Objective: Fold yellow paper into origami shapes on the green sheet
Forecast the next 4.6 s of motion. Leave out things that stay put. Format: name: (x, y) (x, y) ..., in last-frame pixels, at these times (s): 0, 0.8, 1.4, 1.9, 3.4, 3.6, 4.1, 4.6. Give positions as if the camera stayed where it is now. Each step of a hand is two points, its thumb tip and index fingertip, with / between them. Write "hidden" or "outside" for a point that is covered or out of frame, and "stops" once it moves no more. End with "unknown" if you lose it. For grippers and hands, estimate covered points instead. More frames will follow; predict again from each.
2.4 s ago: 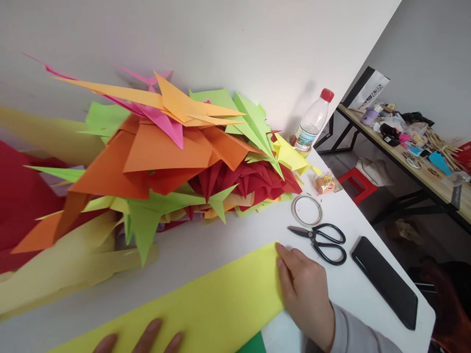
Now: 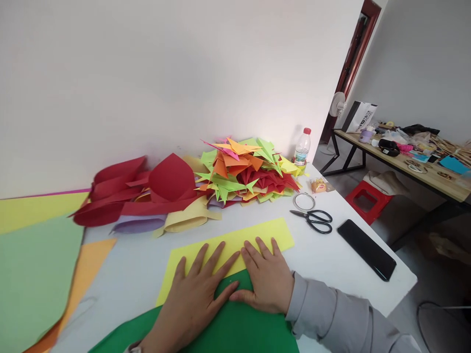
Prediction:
left hand: (234, 283)/(237, 255) (234, 283)/(237, 255) (234, 296)/(244, 265) (241, 303)/(253, 266) (232, 303)/(241, 269) (232, 297)/(237, 262) stops
right hand: (228, 294)/(240, 250) (236, 285)/(247, 244) unknown

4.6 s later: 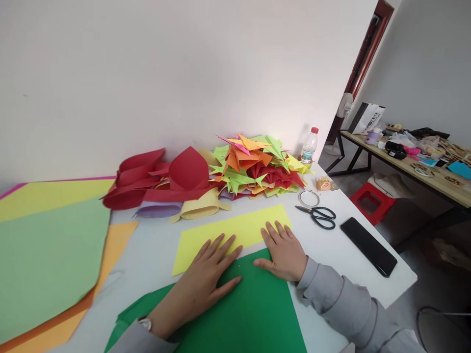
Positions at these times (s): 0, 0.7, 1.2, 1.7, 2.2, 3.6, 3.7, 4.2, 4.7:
folded yellow paper strip: (235, 235) (232, 237) (230, 237) (249, 227) (277, 267) (268, 294) (268, 295) (270, 292) (262, 278)
left hand: (237, 280)/(244, 248) (234, 273)/(241, 249) (214, 260)/(234, 251) unknown
right hand: (253, 261)/(261, 229) (276, 231)/(291, 214) (277, 224)/(281, 222) (297, 212)/(282, 207) (283, 230)/(273, 226) (274, 233)/(274, 239) (274, 232)/(275, 239) (275, 228)/(277, 235) (272, 228)/(276, 234)

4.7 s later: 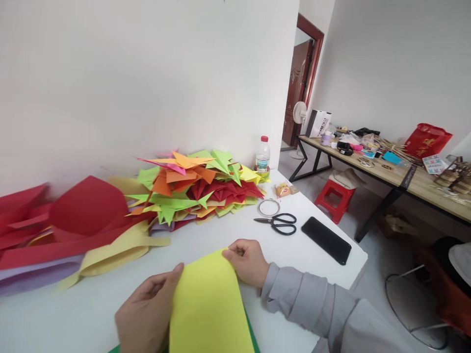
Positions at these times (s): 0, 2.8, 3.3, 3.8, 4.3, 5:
folded yellow paper strip: (210, 319) (210, 310) (216, 312) (209, 314) (213, 316) (219, 309)
right hand: (221, 253)/(227, 259) (218, 251)/(228, 257) (221, 250)/(230, 255) (223, 249)/(231, 254) (221, 252)/(230, 257) (228, 243)/(234, 250)

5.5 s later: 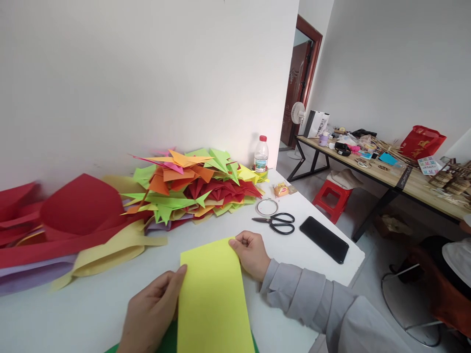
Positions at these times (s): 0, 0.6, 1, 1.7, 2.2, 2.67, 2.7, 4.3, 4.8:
folded yellow paper strip: (213, 308) (215, 305) (212, 309) (213, 312) (215, 310) (210, 302) (209, 302) (211, 288) (210, 283)
left hand: (192, 267)/(178, 298) (194, 269)/(186, 294) (196, 269)/(184, 297) (196, 270)/(180, 297) (201, 274)/(188, 297) (191, 269)/(186, 290) (191, 268)/(185, 291) (192, 270)/(181, 297) (189, 269)/(178, 298)
right hand: (227, 240)/(233, 247) (231, 237)/(237, 244) (233, 236)/(238, 243) (235, 231)/(242, 241) (235, 232)/(242, 241) (231, 234)/(231, 242) (229, 236)/(231, 244) (229, 235)/(237, 248) (224, 242)/(228, 251)

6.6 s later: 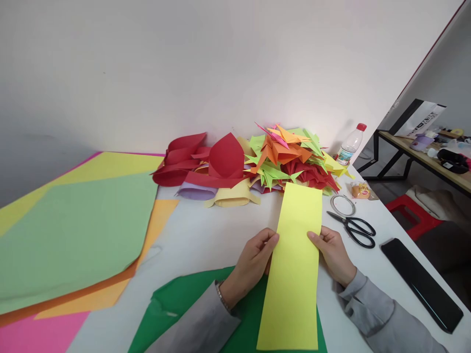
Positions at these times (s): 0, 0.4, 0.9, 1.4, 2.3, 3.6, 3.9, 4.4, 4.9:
folded yellow paper strip: (295, 255) (301, 248) (300, 246) (301, 244) (297, 223) (307, 217) (309, 216) stops
left hand: (282, 234)/(275, 251) (284, 239)/(275, 257) (286, 242)/(270, 258) (287, 242)/(268, 258) (279, 236)/(265, 254) (288, 245)/(271, 264) (290, 247)/(270, 268) (289, 252)/(268, 266) (290, 254)/(269, 268)
right hand: (310, 234)/(302, 230) (313, 230)/(306, 226) (317, 227)/(310, 222) (319, 225)/(313, 220) (316, 228)/(312, 233) (319, 225)/(315, 227) stops

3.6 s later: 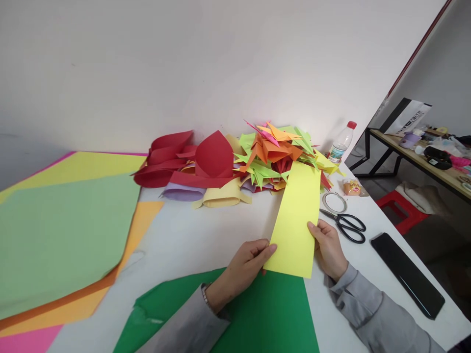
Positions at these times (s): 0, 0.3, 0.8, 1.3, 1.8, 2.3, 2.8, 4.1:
folded yellow paper strip: (298, 216) (300, 215) (301, 212) (301, 212) (285, 245) (253, 231) (239, 218) (254, 222)
left hand: (278, 244)/(262, 264) (280, 246)/(260, 268) (280, 251)/(258, 266) (281, 253)/(259, 268) (276, 246)/(280, 246) (240, 218)/(241, 208) (225, 217)/(218, 194) (266, 235)/(264, 245)
right hand: (309, 222)/(307, 225) (309, 223)/(307, 223) (311, 221)/(309, 223) (310, 222)/(308, 223) (297, 243)/(297, 248) (294, 252)/(298, 255) (301, 232)/(305, 240) (304, 227)/(308, 230)

